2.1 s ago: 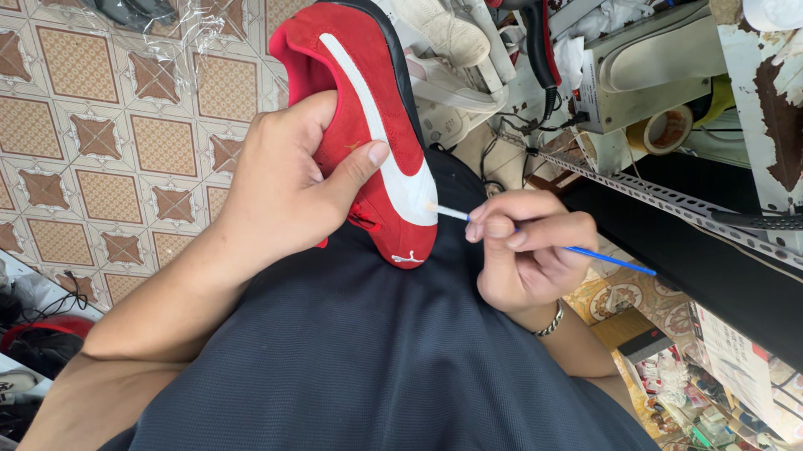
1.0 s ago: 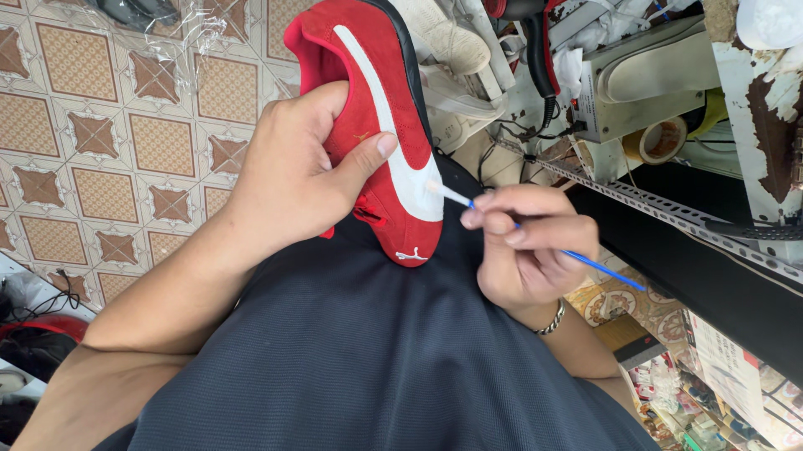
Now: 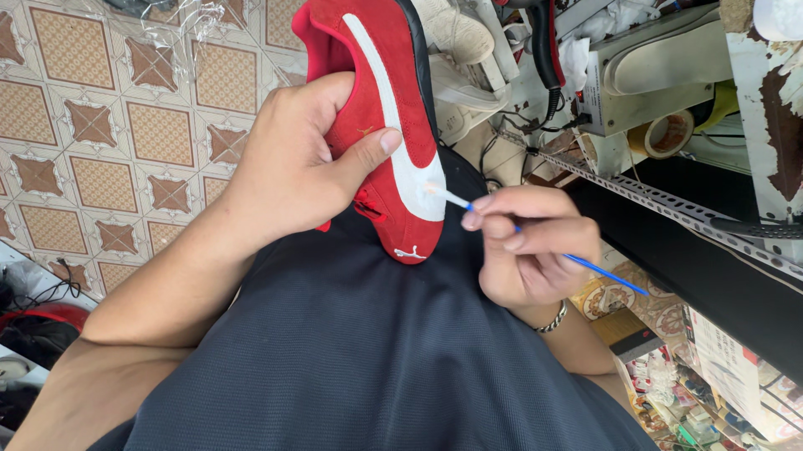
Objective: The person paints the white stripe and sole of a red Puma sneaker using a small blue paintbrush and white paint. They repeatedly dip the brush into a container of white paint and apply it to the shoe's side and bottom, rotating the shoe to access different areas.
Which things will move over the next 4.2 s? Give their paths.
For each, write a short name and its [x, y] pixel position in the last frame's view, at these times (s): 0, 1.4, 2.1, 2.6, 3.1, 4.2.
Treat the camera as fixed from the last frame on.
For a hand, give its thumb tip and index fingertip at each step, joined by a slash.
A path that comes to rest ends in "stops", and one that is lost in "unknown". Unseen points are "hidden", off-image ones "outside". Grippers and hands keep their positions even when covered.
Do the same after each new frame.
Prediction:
red Puma sneaker: [380, 121] [381, 130] [380, 128] [379, 127] [381, 128] [399, 131]
small blue paintbrush: [537, 241] [524, 239] [520, 241] [525, 238] [529, 235] outside
left hand: [395, 136]/[389, 118] [387, 115]/[370, 128] [385, 116]/[373, 127] [386, 118]/[376, 125] [388, 118]/[375, 128] [393, 108]/[393, 117]
right hand: [491, 217]/[526, 228] [487, 221]/[512, 231] [480, 224]/[507, 234] [476, 216]/[509, 225] [485, 215]/[514, 223] outside

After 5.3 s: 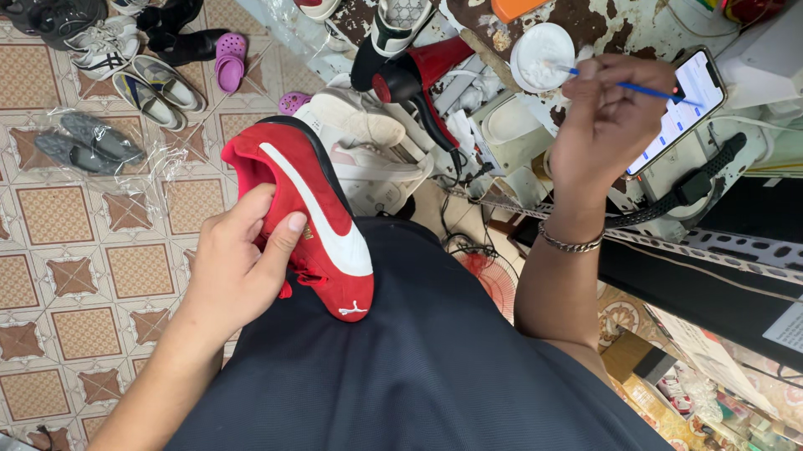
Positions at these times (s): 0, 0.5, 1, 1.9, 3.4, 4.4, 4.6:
red Puma sneaker: [310, 213] [308, 215] [305, 219] [293, 224] stops
small blue paintbrush: [624, 85] [621, 70] [617, 54] [415, 258] [408, 264] stops
right hand: [591, 64]/[605, 79] [593, 53]/[609, 67] [587, 43]/[602, 52] [386, 256]/[414, 250] [378, 259]/[407, 259] stops

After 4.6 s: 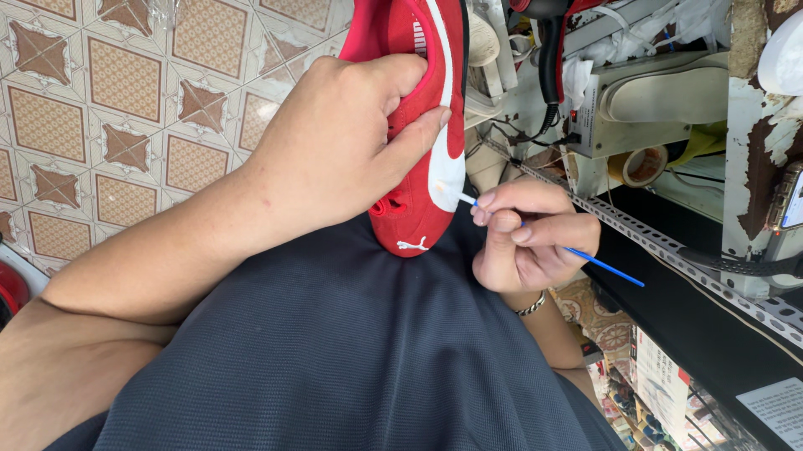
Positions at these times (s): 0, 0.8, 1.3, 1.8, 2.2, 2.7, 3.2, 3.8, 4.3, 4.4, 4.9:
right hand: [499, 210]/[534, 223] [501, 212]/[535, 225] [499, 214]/[533, 226] [499, 215]/[533, 226] [499, 216]/[531, 227] [500, 219]/[532, 230] [498, 221]/[530, 233] [502, 200]/[546, 212] stops

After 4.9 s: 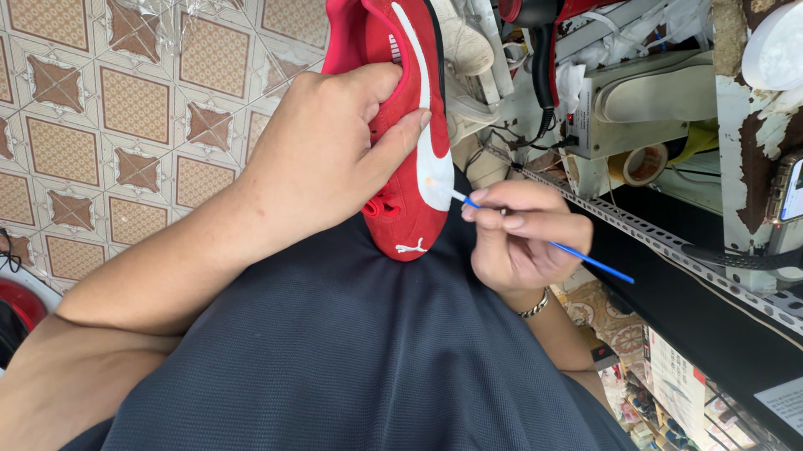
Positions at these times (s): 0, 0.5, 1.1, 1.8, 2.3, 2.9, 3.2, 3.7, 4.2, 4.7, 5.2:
small blue paintbrush: [529, 232] [530, 232] [535, 234] [523, 232] [535, 229] [549, 233] [542, 224] [540, 224] [530, 229] [525, 230] [520, 227]
left hand: [419, 116]/[382, 121] [421, 117]/[382, 123] [419, 117]/[381, 122] [417, 113]/[384, 118] [411, 104]/[385, 109] [405, 101]/[391, 104] [404, 104]/[390, 107] [408, 107]/[392, 108] [411, 108]/[394, 110] [410, 106]/[389, 110] [408, 108]/[383, 111]

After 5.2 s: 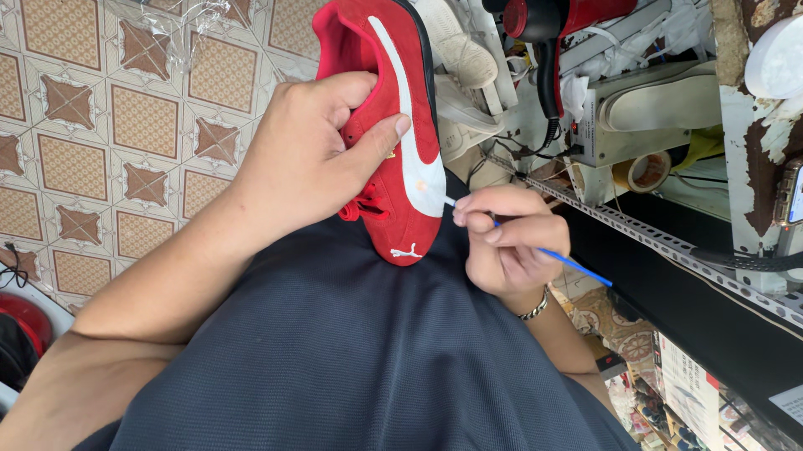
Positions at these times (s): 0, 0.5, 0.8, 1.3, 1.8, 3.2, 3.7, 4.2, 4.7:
red Puma sneaker: [390, 129] [396, 128] [401, 134] [424, 137] [427, 140] [406, 141] stops
small blue paintbrush: [514, 236] [520, 237] [735, 202] outside outside [532, 252] [524, 253] [521, 255] [517, 254]
left hand: [402, 123]/[379, 127] [409, 128]/[386, 129] [390, 134]/[394, 123] [408, 149]/[405, 136] [414, 148]/[413, 132] [421, 147]/[390, 134] stops
right hand: [478, 217]/[513, 231] [479, 214]/[518, 230] [713, 174]/[736, 201] outside outside [495, 229]/[527, 239] [488, 236]/[517, 244] [481, 236]/[512, 245] [480, 237]/[511, 248]

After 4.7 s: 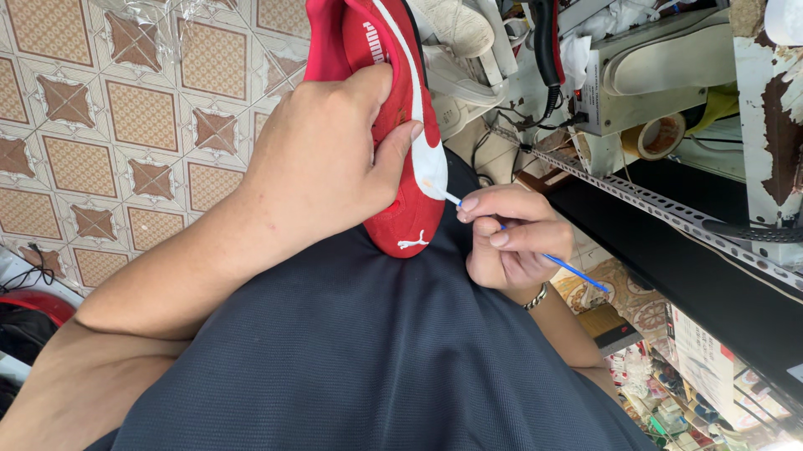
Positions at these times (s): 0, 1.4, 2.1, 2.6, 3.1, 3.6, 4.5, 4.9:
red Puma sneaker: [395, 120] [394, 125] [397, 135] [358, 129] [399, 198] [367, 196] [413, 201] [383, 181]
small blue paintbrush: [516, 237] [524, 247] [650, 263] [563, 370] [437, 324] [426, 364] hidden hidden
small clear spray bottle: hidden hidden hidden hidden outside outside [463, 399] outside
left hand: [410, 129]/[375, 118] [409, 133]/[377, 122] [392, 100]/[390, 109] [341, 84]/[368, 77] [406, 156]/[417, 159] [383, 167]/[389, 165] [433, 169]/[439, 172] [394, 126]/[412, 139]
right hand: [476, 220]/[509, 231] [481, 229]/[512, 238] [632, 260]/[647, 266] [571, 350]/[553, 323] [449, 309]/[462, 317] [436, 347]/[438, 365] [423, 337]/[436, 350] [477, 322]/[531, 343]

